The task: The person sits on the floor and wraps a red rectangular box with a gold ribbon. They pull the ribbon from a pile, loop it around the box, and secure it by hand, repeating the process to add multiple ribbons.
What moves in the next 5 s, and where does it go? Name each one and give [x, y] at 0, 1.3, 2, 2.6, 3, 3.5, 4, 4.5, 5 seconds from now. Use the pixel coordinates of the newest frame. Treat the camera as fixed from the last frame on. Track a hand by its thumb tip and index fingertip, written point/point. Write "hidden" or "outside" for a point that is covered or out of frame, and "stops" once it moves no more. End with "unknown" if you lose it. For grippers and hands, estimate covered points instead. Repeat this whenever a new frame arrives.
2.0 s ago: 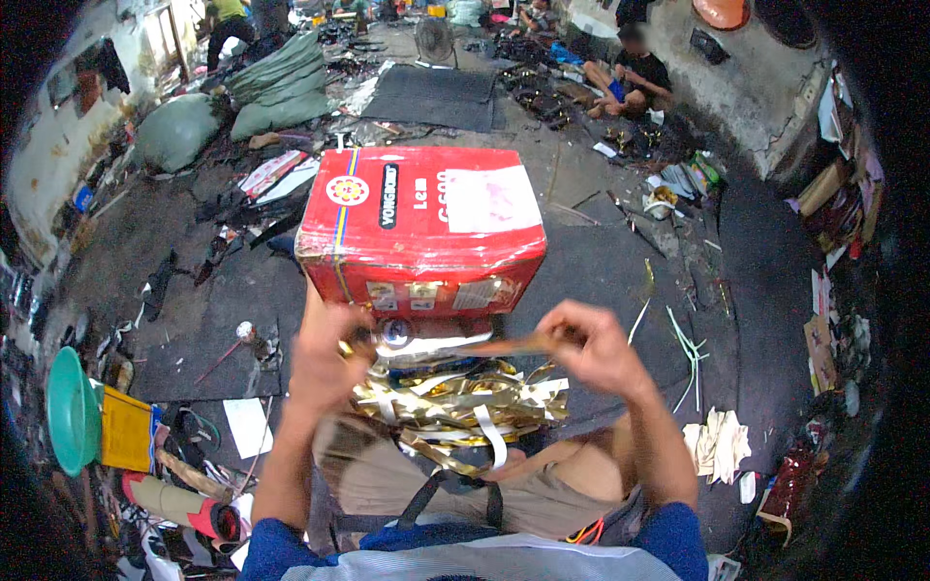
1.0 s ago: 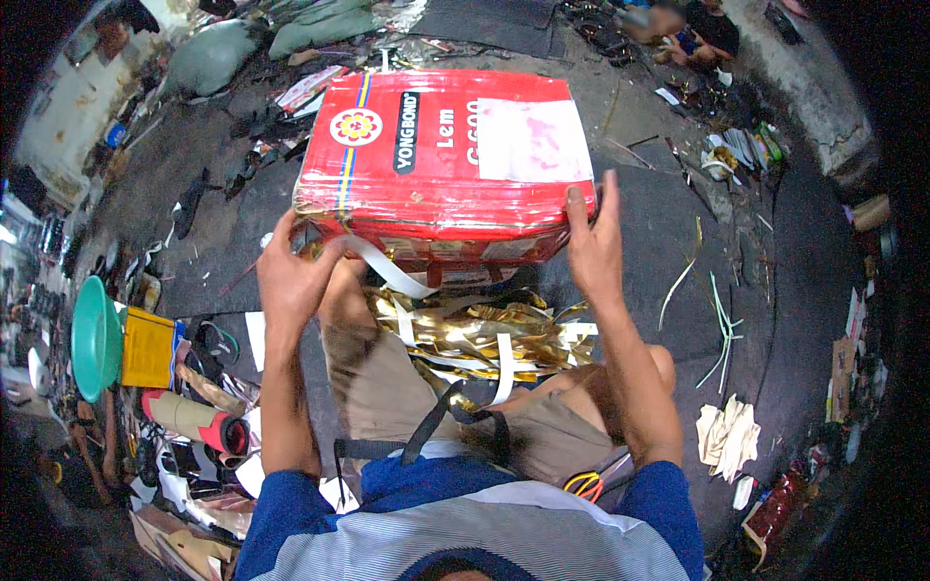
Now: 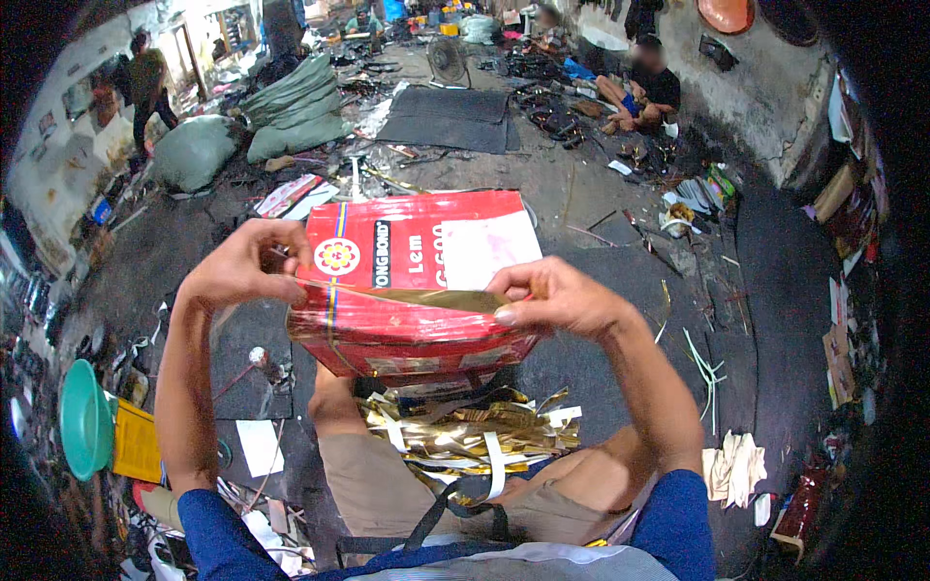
gold ribbon with white backing: [407, 296] [378, 273] [387, 275] [385, 267] [399, 248] [391, 232] [385, 242] [392, 246] [394, 274]
left hand: [298, 304]/[301, 272] [510, 262]/[504, 231] [513, 271]/[509, 264] [521, 271]/[513, 258] [541, 259]/[527, 254] [524, 247]/[520, 246] [545, 252]/[533, 248] [553, 250]/[536, 244] [544, 256]/[540, 253]
right hand: [498, 321]/[485, 311] [510, 259]/[514, 236] [531, 272]/[531, 260] [536, 269]/[530, 255] [559, 254]/[560, 246] [547, 237]/[548, 227] [563, 235]/[563, 236] [561, 234]/[554, 233] [550, 204]/[558, 220]

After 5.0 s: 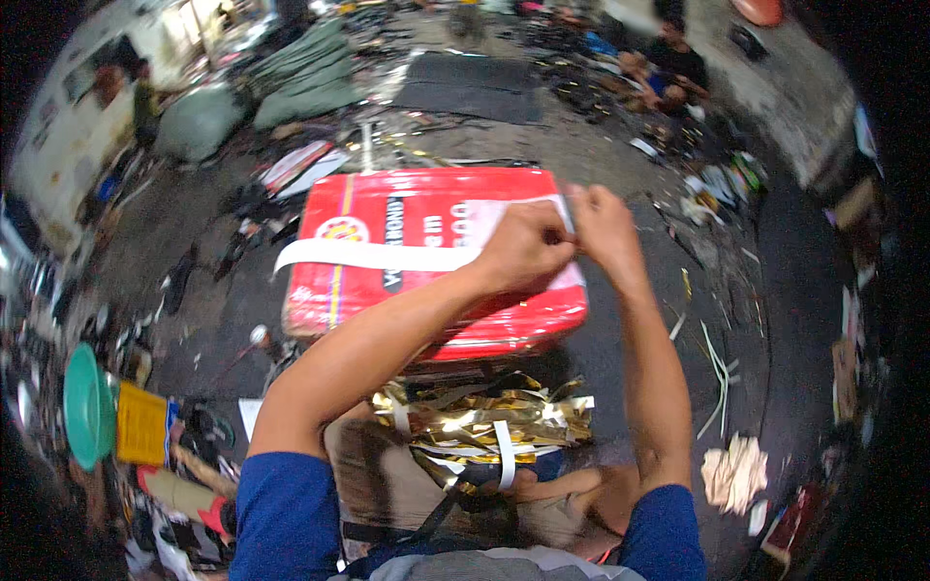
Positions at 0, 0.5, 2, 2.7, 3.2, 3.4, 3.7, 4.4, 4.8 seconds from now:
gold ribbon with white backing: [400, 257] [396, 264] [477, 247] [497, 248] [538, 258] [539, 262] [536, 266] [546, 270] [550, 272]
left hand: [569, 245]/[564, 242] [551, 247]/[542, 250] [550, 245]/[546, 242] [552, 243]/[549, 242] [549, 242]/[544, 245] [547, 244]/[543, 246] [545, 245]/[543, 249] [542, 251]/[556, 250] [538, 255]/[555, 250]
right hand: [576, 186]/[583, 203] [568, 206]/[559, 220] [563, 282]/[557, 298] [561, 197]/[555, 219] [553, 248]/[545, 266] [553, 258]/[545, 274] [551, 269]/[543, 283] [563, 278]/[558, 290] [569, 281]/[563, 290]

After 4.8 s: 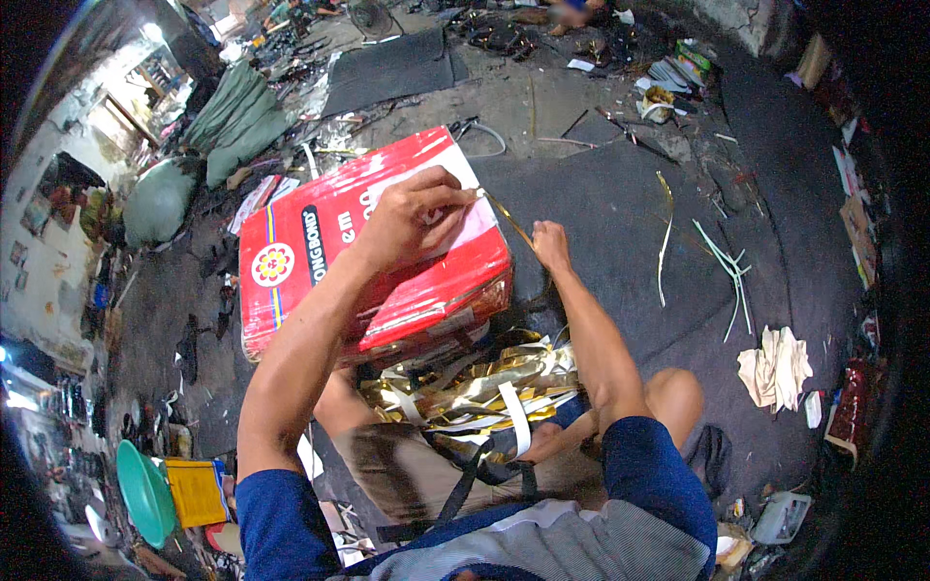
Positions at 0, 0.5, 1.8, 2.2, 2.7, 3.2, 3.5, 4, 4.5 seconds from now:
gold ribbon with white backing: [509, 219] [590, 280] [627, 255] stops
gold ribbon with white backing: [517, 417] [517, 417] [427, 410] [330, 263] [314, 263] [321, 255] [319, 255] [328, 252] [338, 261]
left hand: [456, 210]/[471, 198] [456, 227]/[469, 201] [396, 410]/[387, 398] [229, 277]/[217, 259] [445, 218]/[439, 200] [450, 227]/[442, 214] [450, 219]/[443, 215] [451, 213]/[450, 211] [472, 205]/[465, 204]
right hand: [534, 221]/[534, 232] [643, 242]/[646, 262] [455, 432]/[458, 406] [433, 228]/[432, 207] [459, 216]/[460, 198] [469, 220]/[467, 207] [466, 217]/[465, 201] [470, 205]/[478, 178] [488, 185]/[500, 207]

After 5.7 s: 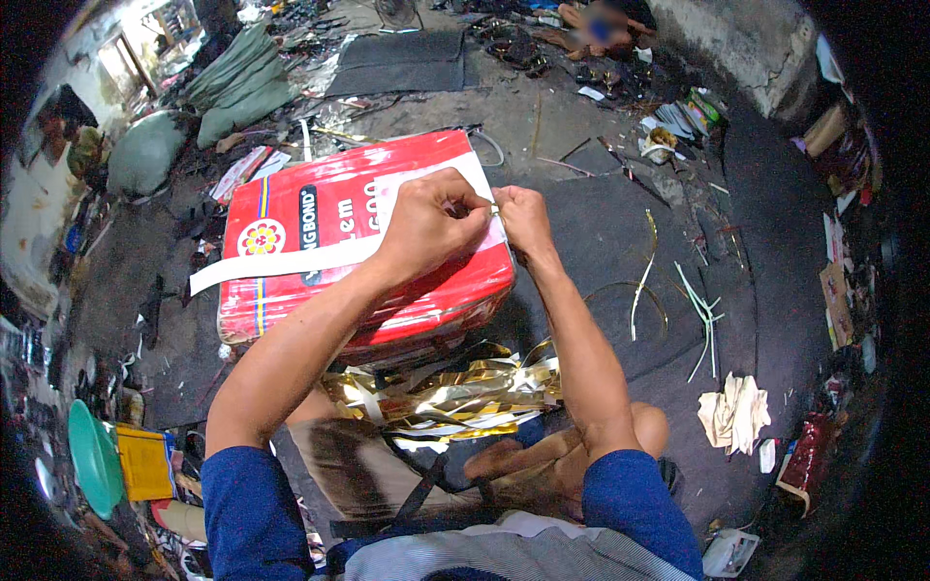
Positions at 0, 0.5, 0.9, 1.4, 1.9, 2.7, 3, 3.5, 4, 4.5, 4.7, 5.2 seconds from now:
gold ribbon with white backing: [334, 256] [453, 227] [554, 199] [490, 205] [498, 220] [502, 242] [512, 241] [513, 239] [532, 282] [549, 325] stops
left hand: [483, 208]/[474, 209] [485, 205]/[478, 208] [498, 199]/[489, 201] [474, 203]/[470, 204] [480, 202]/[472, 207] [468, 220]/[476, 217] [471, 215]/[484, 210] [465, 225]/[483, 210] [549, 372]/[581, 336] [495, 496]/[507, 450] [459, 414]/[462, 386] [359, 404]/[356, 398]
right hand: [489, 187]/[487, 203] [510, 257]/[514, 267] [592, 282]/[585, 291] [489, 155]/[493, 173] [496, 214]/[490, 232] [509, 235]/[504, 252] [517, 239]/[514, 253] [532, 242]/[532, 254] [514, 327]/[526, 321] [468, 387]/[478, 381] [477, 414]/[488, 408] [579, 349]/[584, 338]

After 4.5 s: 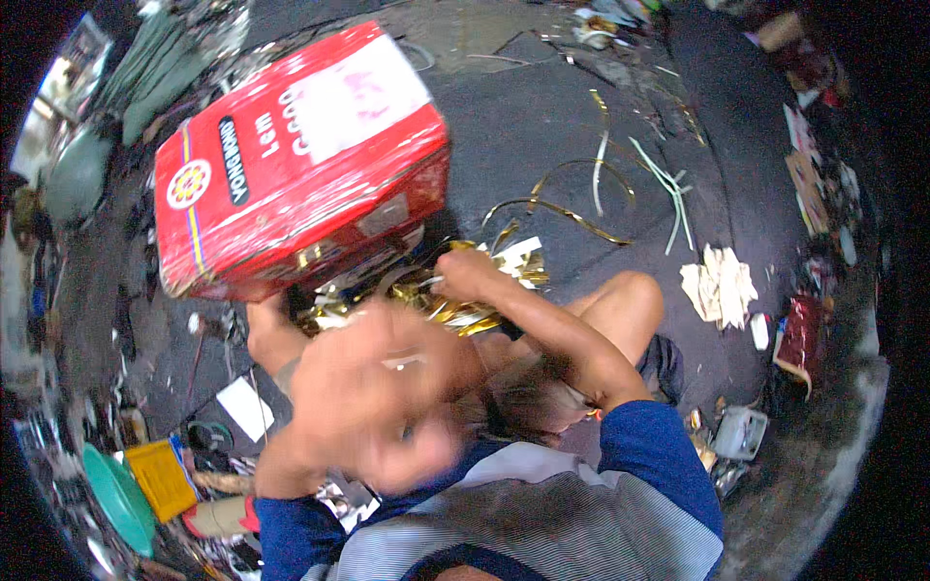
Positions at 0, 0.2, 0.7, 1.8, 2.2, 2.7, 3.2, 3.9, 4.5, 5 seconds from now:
gold ribbon with white backing: hidden [475, 312] [409, 261] [232, 168] [240, 165] [240, 166] [260, 160] [267, 162] [349, 118] [434, 105]
left hand: [483, 379]/[481, 317] [434, 314]/[430, 283] [319, 319]/[316, 314] [381, 110]/[376, 102] [384, 106]/[377, 98] [373, 100]/[370, 100] [411, 87]/[403, 92] [410, 84]/[407, 88] [404, 85]/[397, 91] [403, 85]/[399, 89]
right hand: [440, 289]/[449, 281] [455, 313]/[465, 305] [539, 194]/[542, 186] [397, 107]/[399, 93] [402, 99]/[403, 85] [402, 94]/[403, 74] [424, 74]/[431, 91] [412, 50]/[420, 67] [448, 126]/[448, 137] [466, 173]/[469, 174]

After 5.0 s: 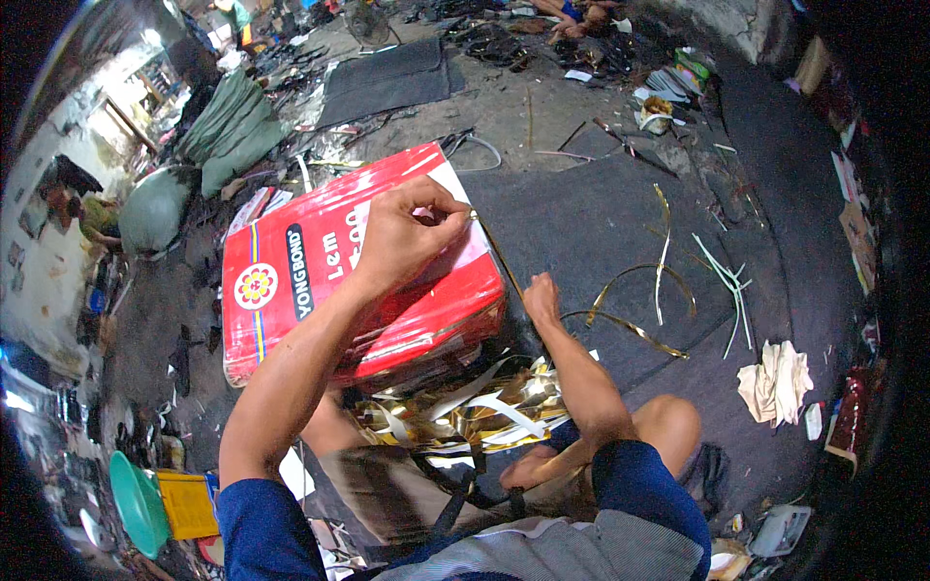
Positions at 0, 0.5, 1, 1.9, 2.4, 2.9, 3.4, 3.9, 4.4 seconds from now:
gold ribbon with white backing: [488, 241] [513, 259] [517, 259] [515, 261] [593, 227] [478, 403] stops
gold ribbon with white backing: [511, 417] [511, 417] [511, 417] [511, 417] [511, 417] [515, 417] [381, 354] [323, 268] [326, 269]
left hand: [460, 214]/[456, 218] [454, 225]/[460, 218] [445, 236]/[456, 221] [450, 229]/[461, 220] [470, 259]/[476, 189] [475, 425]/[479, 397] [302, 381]/[297, 386] [418, 238]/[406, 206] [441, 241]/[433, 231]
right hand: [529, 282]/[532, 282] [534, 302]/[537, 303] [537, 311]/[540, 307] [571, 302]/[579, 301] [665, 282]/[680, 293] [459, 434]/[461, 424] [453, 349]/[464, 335] [437, 230]/[441, 207] [461, 235]/[457, 219]

